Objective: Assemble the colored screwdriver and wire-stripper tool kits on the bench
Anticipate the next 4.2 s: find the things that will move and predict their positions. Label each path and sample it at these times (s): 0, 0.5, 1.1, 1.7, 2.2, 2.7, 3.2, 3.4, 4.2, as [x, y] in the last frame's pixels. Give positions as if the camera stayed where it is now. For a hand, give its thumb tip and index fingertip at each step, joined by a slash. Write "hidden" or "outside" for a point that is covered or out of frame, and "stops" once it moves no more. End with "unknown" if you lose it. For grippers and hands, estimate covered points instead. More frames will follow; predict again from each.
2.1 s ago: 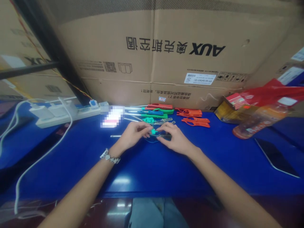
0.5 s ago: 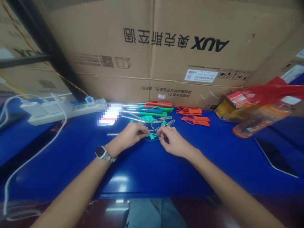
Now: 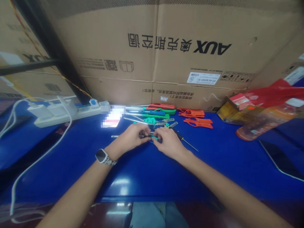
left hand: [150, 138]/[150, 137] [149, 142]/[149, 144] [149, 142]/[149, 144] [149, 141]/[149, 143] [149, 142]/[149, 143] [148, 142]/[148, 142] [151, 141]/[150, 143] [149, 140]/[153, 138] [153, 143]/[148, 148]
right hand: [154, 139]/[154, 139] [155, 138]/[156, 139] [155, 139]/[155, 140] [155, 138]/[155, 137] [155, 138]/[154, 136] [155, 137]/[155, 140] [157, 140]/[155, 140] [163, 140]/[161, 127] [158, 143]/[159, 138]

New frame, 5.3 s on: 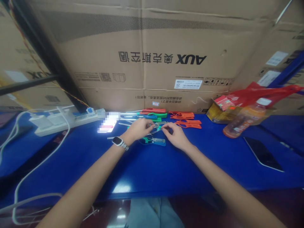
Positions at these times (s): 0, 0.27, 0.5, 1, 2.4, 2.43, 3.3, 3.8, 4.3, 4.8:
blue plastic lighter cover half: [151, 117] [151, 117] [143, 118] [145, 117] [155, 133] [155, 133] [151, 133] [150, 130] [145, 132] [145, 132]
left hand: [155, 126]/[153, 129] [143, 122]/[144, 124] [137, 122]/[139, 123] [138, 119]/[139, 120] [147, 136]/[148, 137] [147, 136]/[148, 137] [145, 140]/[151, 141] [147, 144]/[150, 142] stops
right hand: [163, 129]/[161, 130] [153, 121]/[151, 119] [148, 119]/[145, 117] [148, 120]/[145, 117] [157, 137]/[155, 128] [156, 138]/[155, 128] [155, 138]/[153, 131] [153, 132]/[151, 126] [153, 139]/[150, 138] [153, 141]/[154, 143]

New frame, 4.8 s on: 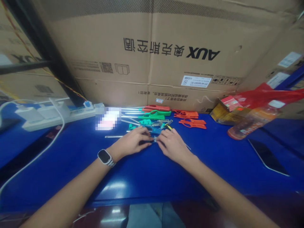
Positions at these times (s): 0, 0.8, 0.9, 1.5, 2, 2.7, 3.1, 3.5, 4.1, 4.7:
blue utility lighter body with metal tube and green trigger: [154, 140] [156, 140] [155, 141] [155, 141] [153, 142] [149, 141] [149, 142] stops
left hand: [151, 144]/[154, 141] [151, 144]/[154, 142] [151, 144]/[155, 141] [151, 145]/[156, 142] [151, 145]/[153, 142] [147, 140]/[149, 137] [147, 136]/[147, 138] [146, 137]/[147, 139] [146, 138]/[146, 141] [142, 140]/[141, 143]
right hand: [158, 140]/[158, 142] [160, 144]/[158, 146] [159, 143]/[159, 145] [160, 142]/[158, 140] [154, 149]/[154, 137] [155, 150]/[153, 136] [152, 144]/[152, 137] [152, 139]/[153, 141] stops

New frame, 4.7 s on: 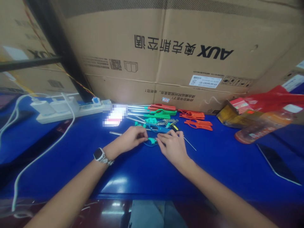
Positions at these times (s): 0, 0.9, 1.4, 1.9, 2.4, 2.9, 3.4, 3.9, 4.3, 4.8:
blue plastic lighter cover half: [163, 130] [163, 130] [163, 130] [156, 128] [154, 129] [145, 137] [151, 142] [156, 143] [160, 143] [160, 143]
left hand: [147, 138]/[146, 141] [145, 144]/[147, 137] [145, 123]/[152, 115] [140, 124]/[147, 120] [140, 120]/[145, 119] [141, 123]/[146, 123] [144, 136]/[148, 134] [149, 141]/[148, 140] [149, 139]/[148, 139] [149, 138]/[148, 139]
right hand: [157, 138]/[156, 138] [157, 138]/[156, 139] [157, 135]/[157, 133] [155, 131]/[155, 128] [158, 131]/[150, 121] [151, 147]/[145, 139] [151, 147]/[146, 139] [151, 147]/[148, 139] [162, 144]/[159, 137] [164, 143]/[160, 136]

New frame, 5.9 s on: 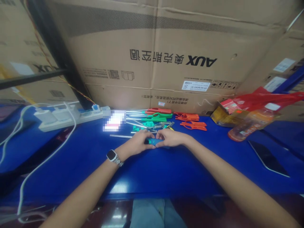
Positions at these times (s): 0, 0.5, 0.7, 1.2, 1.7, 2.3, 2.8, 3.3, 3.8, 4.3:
blue utility lighter body with metal tube and green trigger: [152, 141] [154, 129] [156, 120] [155, 128] [157, 126] [155, 122] [152, 128] [149, 126] [154, 127] [153, 124]
blue plastic lighter cover half: [156, 141] [157, 132] [159, 126] [154, 135] [153, 130] [153, 132] [153, 134] [145, 141] [152, 131] [150, 128]
left hand: [155, 148]/[155, 140] [153, 135]/[152, 121] [144, 117]/[137, 111] [154, 111]/[155, 119] [162, 128]/[159, 134] [160, 118]/[157, 125] [148, 111]/[154, 117] [158, 119]/[156, 127] [160, 130]/[158, 133] [157, 123]/[156, 129]
right hand: [156, 147]/[157, 142] [156, 137]/[162, 138] [156, 132]/[162, 135] [149, 139]/[149, 138] [164, 120]/[163, 124] [158, 130]/[157, 123] [150, 134]/[150, 141] [153, 136]/[157, 143] [166, 118]/[165, 122] [157, 126]/[157, 124]

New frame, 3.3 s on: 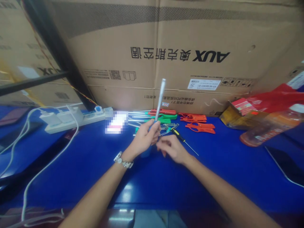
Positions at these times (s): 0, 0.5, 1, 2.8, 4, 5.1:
blue utility lighter body with metal tube and green trigger: [151, 132] [156, 133] [155, 130] [140, 140] [145, 143] [148, 143]
blue plastic lighter cover half: [147, 147] [155, 135] [152, 132] [131, 156] hidden hidden
left hand: [161, 123]/[159, 131] [163, 134]/[162, 137] [160, 127]/[159, 134] [153, 126]/[145, 140] [153, 138]/[144, 148] [156, 142]/[145, 148]
right hand: [156, 141]/[160, 148] [170, 123]/[169, 126] [160, 131]/[160, 128] [158, 124]/[152, 124] [170, 118]/[170, 118] [171, 118]/[178, 128]

